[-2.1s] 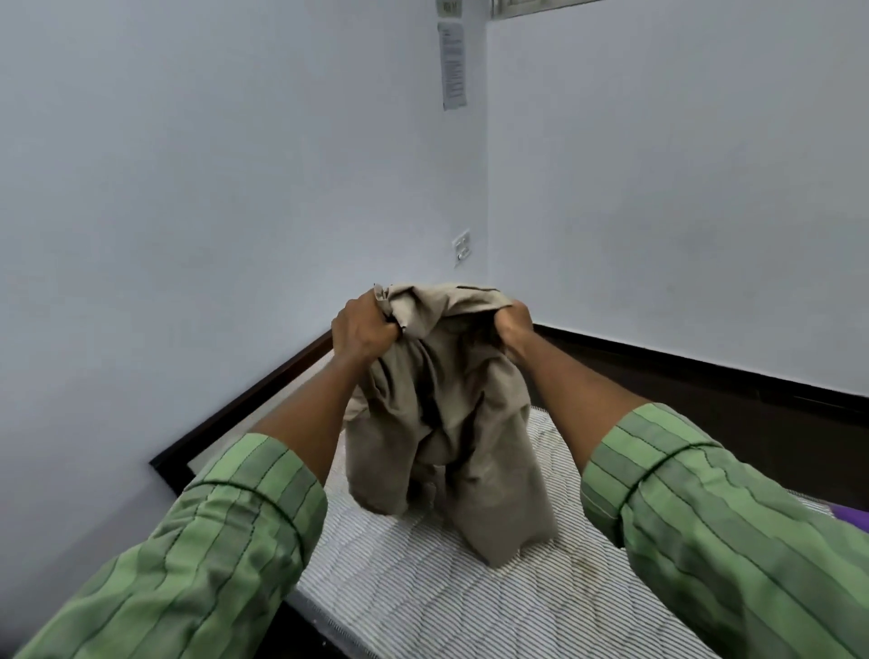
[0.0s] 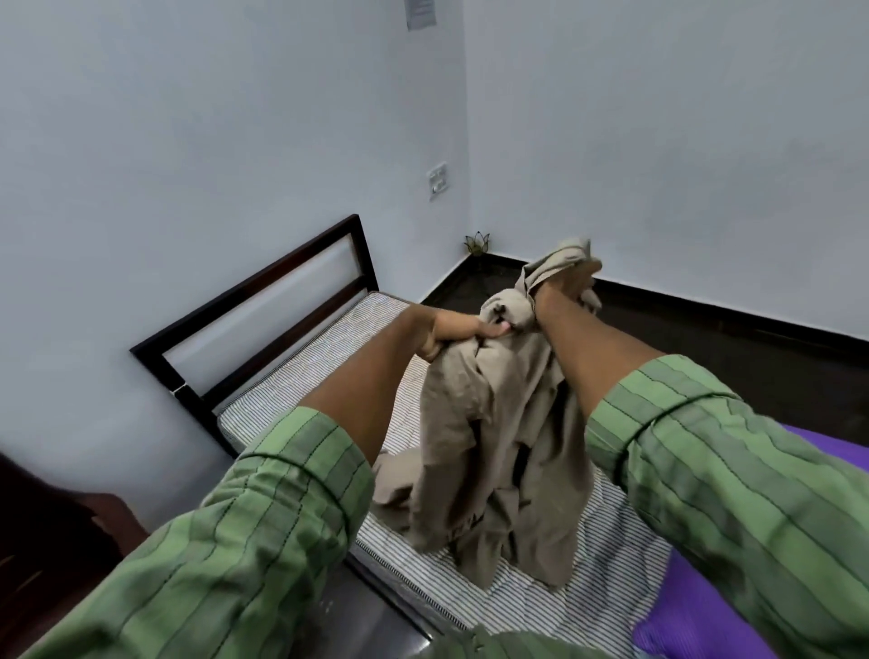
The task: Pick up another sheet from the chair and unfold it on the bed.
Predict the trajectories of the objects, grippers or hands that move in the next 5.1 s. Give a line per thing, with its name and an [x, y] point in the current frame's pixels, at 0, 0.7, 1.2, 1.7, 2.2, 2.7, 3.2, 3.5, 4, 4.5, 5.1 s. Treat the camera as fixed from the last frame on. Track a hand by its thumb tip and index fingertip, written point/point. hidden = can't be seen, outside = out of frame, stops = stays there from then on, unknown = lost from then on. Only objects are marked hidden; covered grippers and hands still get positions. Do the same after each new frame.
beige bed sheet: [500, 428] [435, 395] [388, 349] [363, 351] [367, 360] [373, 363] [370, 352] [366, 349] [357, 353] [329, 330] [339, 348]
left hand: [508, 339]/[501, 372] [347, 309]/[345, 313] [290, 349]/[293, 354] [278, 375]/[280, 365] [286, 380]/[291, 376] [286, 378]/[288, 374] [300, 360]/[302, 368] [278, 364]/[279, 375] [264, 339]/[271, 338] [232, 347]/[239, 341] [217, 367]/[207, 362]
right hand: [579, 248]/[572, 260] [419, 250]/[425, 244] [302, 361]/[303, 361] [276, 367]/[283, 368] [299, 378]/[289, 377] [312, 370]/[310, 376] [306, 348]/[300, 341] [287, 343]/[283, 338] [273, 365]/[300, 357] [244, 354]/[259, 359] [274, 361]/[285, 358]

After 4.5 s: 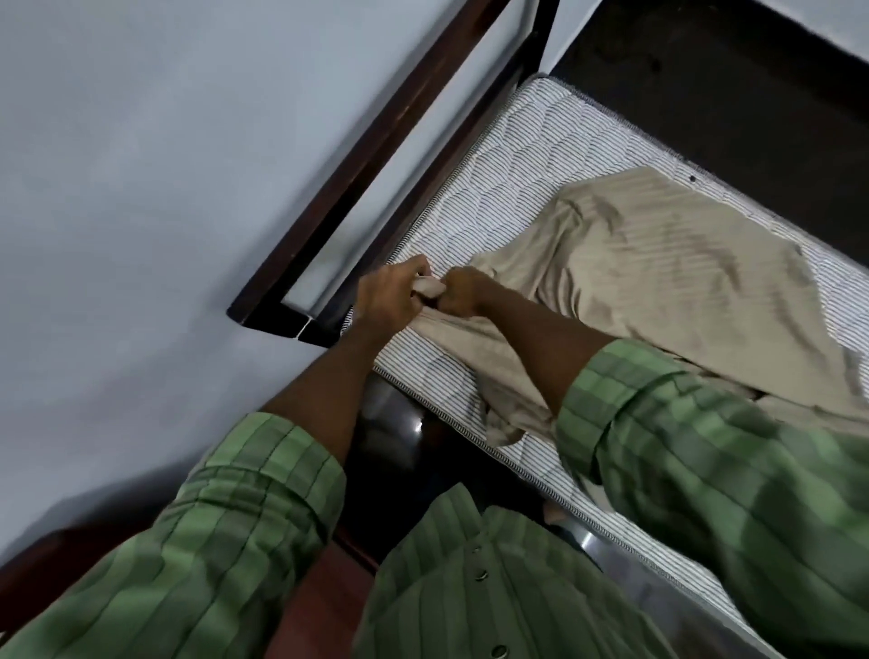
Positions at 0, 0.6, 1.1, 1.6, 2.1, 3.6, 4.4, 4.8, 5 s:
beige bed sheet: [652, 299] [633, 312] [636, 336] [616, 326] [597, 312] [549, 284] [542, 273] [544, 275] [538, 272]
left hand: [412, 296]/[422, 281] [360, 304]/[331, 288] [508, 317]/[512, 303] [549, 302]/[543, 271] [527, 244]/[524, 241] [467, 183]/[468, 182] [458, 178]/[459, 172] [496, 193]/[503, 177] [508, 199]/[535, 161]
right hand: [428, 300]/[439, 293] [472, 300]/[480, 286] [529, 318]/[540, 309] [565, 281]/[566, 284] [526, 255]/[537, 238] [557, 156]/[559, 144] [510, 185]/[510, 190] [566, 190]/[573, 188] [512, 194]/[510, 190]

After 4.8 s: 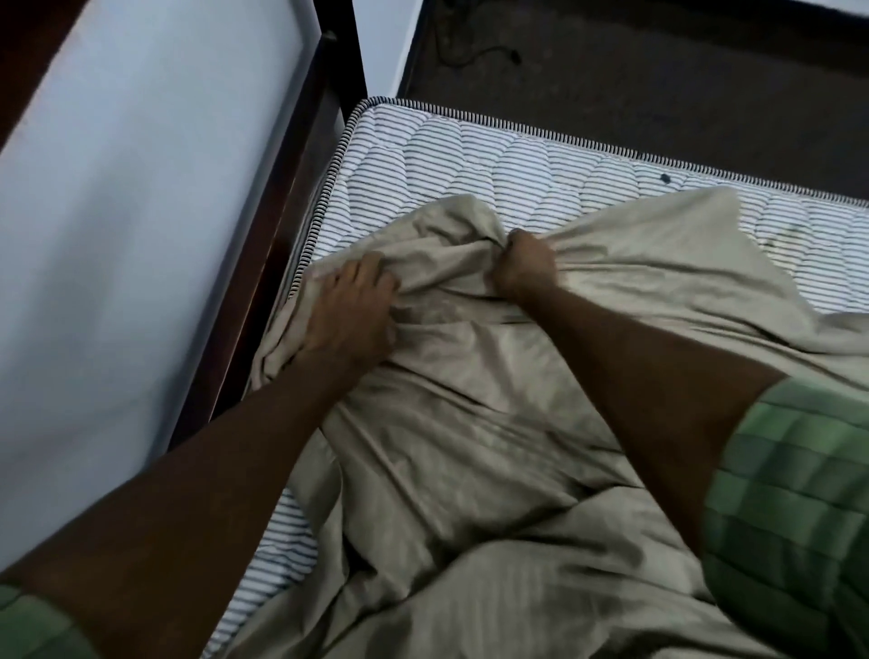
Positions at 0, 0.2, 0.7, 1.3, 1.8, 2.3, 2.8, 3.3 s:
beige bed sheet: [530, 428] [520, 441] [531, 424] [544, 417] [621, 485] [698, 451] [711, 506] [634, 500]
left hand: [385, 321]/[387, 286] [412, 319]/[434, 240] [394, 248]/[372, 229] [507, 325]/[525, 286] [704, 415]/[731, 393] outside [719, 377]/[693, 375] [602, 360]/[577, 310]
right hand: [501, 262]/[511, 253] [415, 313]/[409, 303] [484, 238]/[485, 221] [585, 295]/[621, 281] [778, 424]/[790, 411] outside [864, 458]/[839, 443] [663, 437]/[649, 439]

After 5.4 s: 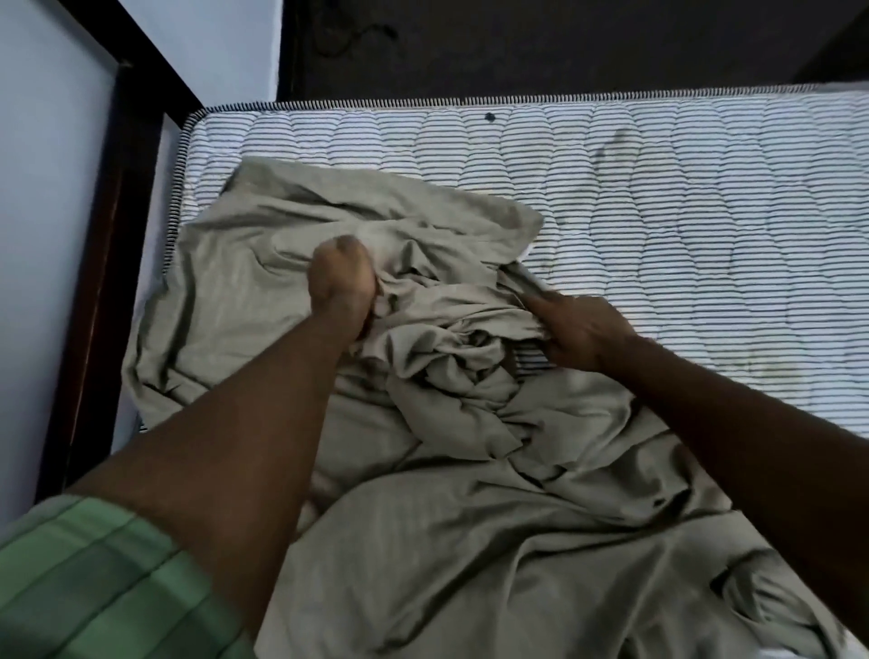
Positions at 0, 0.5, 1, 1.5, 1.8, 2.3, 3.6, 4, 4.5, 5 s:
beige bed sheet: [441, 428] [449, 432] [443, 425] [442, 432] [436, 433] [446, 441] [467, 478] [467, 494] [462, 486] [467, 473]
left hand: [344, 239]/[353, 256] [461, 278]/[438, 261] [290, 202]/[274, 209] [420, 304]/[451, 262] [345, 290]/[335, 280] [380, 287]/[373, 254] [435, 396]/[409, 357] [450, 389]/[409, 399] [412, 350]/[406, 343] [472, 285]/[451, 316]
right hand: [535, 345]/[515, 292] [468, 332]/[456, 312] [543, 307]/[565, 298] [435, 366]/[433, 311] [460, 353]/[476, 313] [518, 339]/[517, 309] [548, 399]/[562, 373] [527, 414]/[540, 438] [557, 353]/[564, 364] [541, 351]/[554, 360]

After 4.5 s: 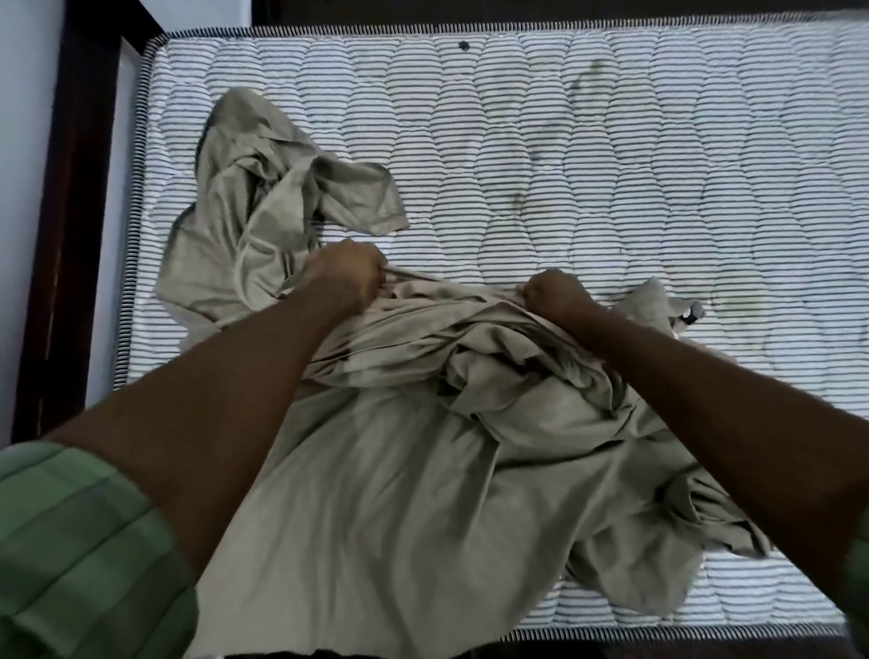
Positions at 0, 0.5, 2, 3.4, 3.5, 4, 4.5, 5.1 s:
beige bed sheet: [428, 414] [428, 394] [432, 387] [435, 424] [443, 414] [434, 394] [436, 415] [432, 396]
left hand: [378, 284]/[373, 278] [432, 212]/[412, 243] [415, 320]/[403, 276] [375, 357]/[376, 354] [337, 360]/[342, 352] [405, 309]/[392, 321] [335, 362]/[334, 360] [405, 333]/[399, 331]
right hand: [521, 288]/[529, 300] [500, 277]/[514, 288] [487, 353]/[498, 337] [543, 309]/[535, 305] [594, 295]/[593, 285] [488, 331]/[504, 301] [536, 329]/[534, 336] [544, 351]/[536, 349]

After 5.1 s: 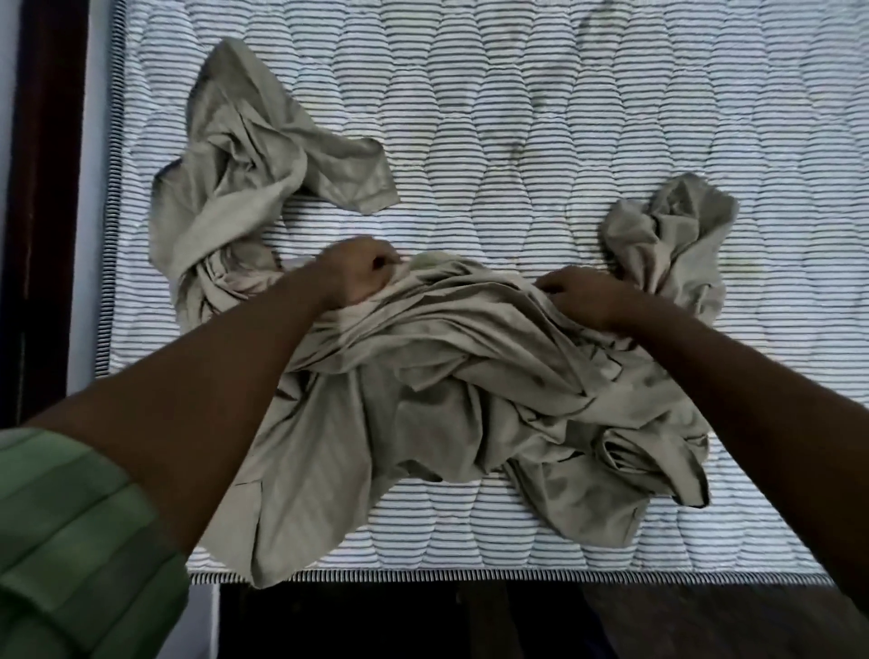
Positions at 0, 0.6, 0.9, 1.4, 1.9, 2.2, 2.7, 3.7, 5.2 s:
beige bed sheet: [421, 347] [425, 339] [422, 347] [412, 348] [423, 388] [418, 361] [434, 377] [427, 380] [379, 338]
left hand: [394, 281]/[389, 280] [303, 268]/[283, 266] [408, 300]/[394, 297] [324, 274]/[316, 280] [363, 339]/[361, 348] [287, 298]/[270, 292] [386, 338]/[386, 344] [327, 294]/[331, 287] [263, 269]/[263, 264]
right hand: [535, 303]/[528, 304] [611, 299]/[627, 298] [465, 316]/[483, 293] [545, 269]/[574, 314] [556, 369]/[568, 373] [623, 333]/[654, 326] [540, 345]/[556, 353] [562, 388]/[558, 370] [357, 367]/[364, 277]

